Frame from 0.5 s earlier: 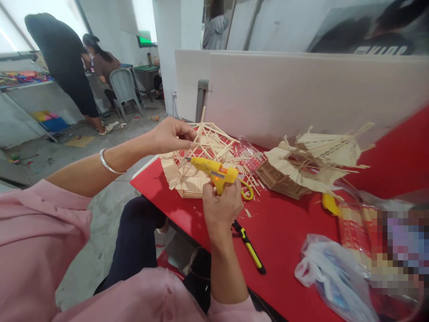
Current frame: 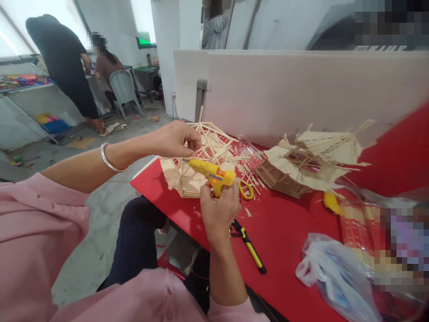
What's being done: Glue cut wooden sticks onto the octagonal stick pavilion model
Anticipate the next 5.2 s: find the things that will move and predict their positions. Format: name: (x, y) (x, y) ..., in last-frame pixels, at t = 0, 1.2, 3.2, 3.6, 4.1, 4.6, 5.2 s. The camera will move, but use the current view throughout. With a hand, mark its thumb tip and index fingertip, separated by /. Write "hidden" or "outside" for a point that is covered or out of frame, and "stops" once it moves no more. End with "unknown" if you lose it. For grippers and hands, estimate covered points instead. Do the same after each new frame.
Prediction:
yellow hot glue gun: (215, 174) (226, 181) (305, 239) (285, 244) stops
scissors with red and yellow handles: (245, 188) (245, 188) (245, 188) (245, 188) (257, 196) (271, 205) (212, 259)
short wooden stick: (194, 149) hidden (199, 154) (203, 154) (211, 209) (204, 208) (193, 224)
right hand: (212, 184)/(214, 183) (221, 190)/(225, 192) (302, 242)/(293, 251) (238, 227)/(246, 220) (229, 187)/(232, 182) (255, 206)/(265, 192) (207, 261)/(211, 233)

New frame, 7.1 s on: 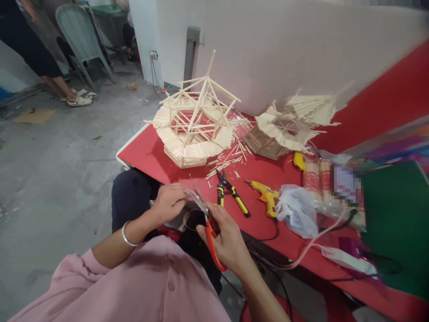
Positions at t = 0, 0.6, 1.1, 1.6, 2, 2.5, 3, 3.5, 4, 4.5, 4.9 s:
scissors with red and yellow handles: (208, 217) (210, 215) (210, 216) (206, 213) (205, 213) (206, 213) (206, 211) (210, 210) (197, 184) stops
short wooden stick: (188, 195) (189, 194) (189, 194) (186, 190) (187, 191) (188, 191) (188, 190) (193, 190) (221, 139) (219, 106) (220, 110)
left hand: (189, 195)/(196, 203) (189, 193)/(194, 201) (188, 196)/(192, 206) (191, 190)/(195, 193) (195, 192)/(194, 197) (193, 191)/(194, 196) (190, 190)/(191, 198) (192, 188)/(191, 197) (220, 139)/(220, 146) (211, 114)/(214, 118) (211, 115)/(210, 121)
right hand: (199, 224)/(202, 202) (200, 223)/(203, 202) (200, 224)/(205, 205) (198, 218)/(202, 200) (196, 218)/(201, 202) (196, 217)/(199, 202) (196, 216)/(202, 201) (202, 212)/(206, 203) (206, 186)/(203, 175) (268, 200)/(274, 199) (268, 196)/(269, 197)

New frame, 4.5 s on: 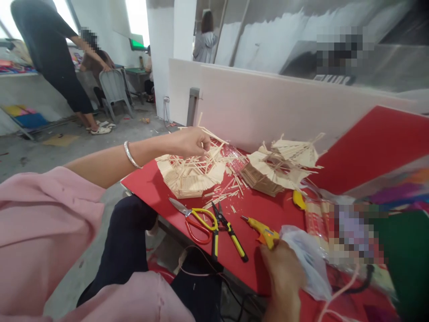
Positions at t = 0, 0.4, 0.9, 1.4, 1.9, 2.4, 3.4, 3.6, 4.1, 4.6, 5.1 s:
yellow hot glue gun: (264, 233) (269, 230) (263, 210) (265, 190) (252, 175) (253, 180) (250, 185) (250, 184) (250, 185) (248, 173) (241, 169)
left hand: (201, 155)/(204, 159) (200, 157)/(200, 160) (198, 157)/(198, 162) (196, 156)/(194, 161) (196, 157)/(197, 163) (196, 156)/(196, 162) (199, 157)/(199, 162) (198, 156)/(198, 161) (195, 156)/(193, 160) stops
right hand: (267, 242)/(275, 242) (266, 237)/(269, 238) (253, 221)/(260, 218) (241, 199)/(254, 207) (231, 182)/(244, 187) (234, 187)/(245, 191) (232, 191)/(242, 196) (232, 191)/(242, 195) (231, 191)/(242, 197) (227, 180)/(242, 182) (229, 177)/(241, 178)

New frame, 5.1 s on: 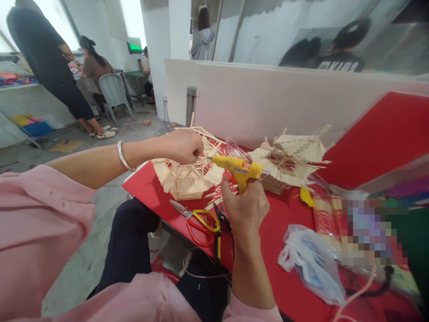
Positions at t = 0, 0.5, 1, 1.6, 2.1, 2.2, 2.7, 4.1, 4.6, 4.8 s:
yellow hot glue gun: (238, 169) (255, 179) (270, 227) (273, 231) stops
scissors with red and yellow handles: (192, 216) (192, 216) (192, 216) (208, 233) (236, 240) (228, 238) (202, 242) (178, 282) (163, 287) (166, 283)
short wooden stick: (201, 157) (199, 156) (204, 158) (195, 164) (205, 194) (201, 200) (185, 207) (168, 238) (157, 247) (155, 244)
left hand: (190, 157)/(190, 162) (192, 158)/(188, 163) (198, 161)/(201, 162) (196, 164)/(199, 168) (206, 191)/(208, 194) (206, 201)/(207, 203) (192, 208)/(196, 219) (167, 238)/(174, 247) (156, 247)/(163, 256) (157, 245)/(165, 255)
right hand: (228, 177)/(241, 177) (238, 186)/(253, 190) (253, 231)/(263, 227) (208, 238)/(210, 220) (212, 230)/(235, 204) (211, 233)/(230, 206) (193, 241)/(204, 211) (174, 276)/(184, 243) (166, 285)/(172, 251) (166, 284)/(175, 247)

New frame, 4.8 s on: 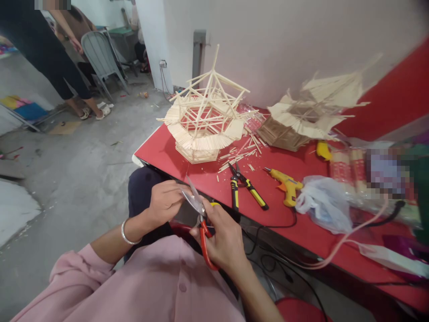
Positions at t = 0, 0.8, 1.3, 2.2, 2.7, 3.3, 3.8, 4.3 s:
scissors with red and yellow handles: (203, 216) (211, 183) stops
short wooden stick: (184, 192) (228, 133) (228, 104) (227, 99) (227, 99) (225, 104) stops
left hand: (186, 193)/(194, 200) (228, 131)/(228, 139) (227, 107)/(226, 108) (219, 104)/(219, 111) (220, 103)/(221, 110) (214, 106)/(215, 115) stops
right hand: (196, 225)/(200, 197) (214, 190)/(213, 179) (285, 185)/(297, 186) (286, 189)/(297, 191) (284, 191)/(292, 192) stops

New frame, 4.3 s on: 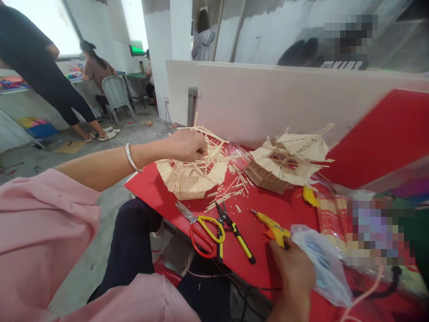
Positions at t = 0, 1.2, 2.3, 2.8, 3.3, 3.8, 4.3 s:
short wooden stick: (204, 155) (187, 162) (187, 162) (188, 163) (189, 164) (189, 163) (201, 169)
left hand: (197, 155)/(195, 162) (187, 165)/(183, 156) (183, 163)/(184, 158) (182, 167)/(183, 158) (181, 165)/(184, 158) (181, 166)/(184, 158) (191, 162)/(194, 151)
right hand: (274, 239)/(282, 241) (195, 161)/(189, 157) (194, 164)/(192, 157) (196, 155)/(193, 163) (196, 156)/(196, 168) (196, 154)/(196, 167) (209, 174)/(205, 175)

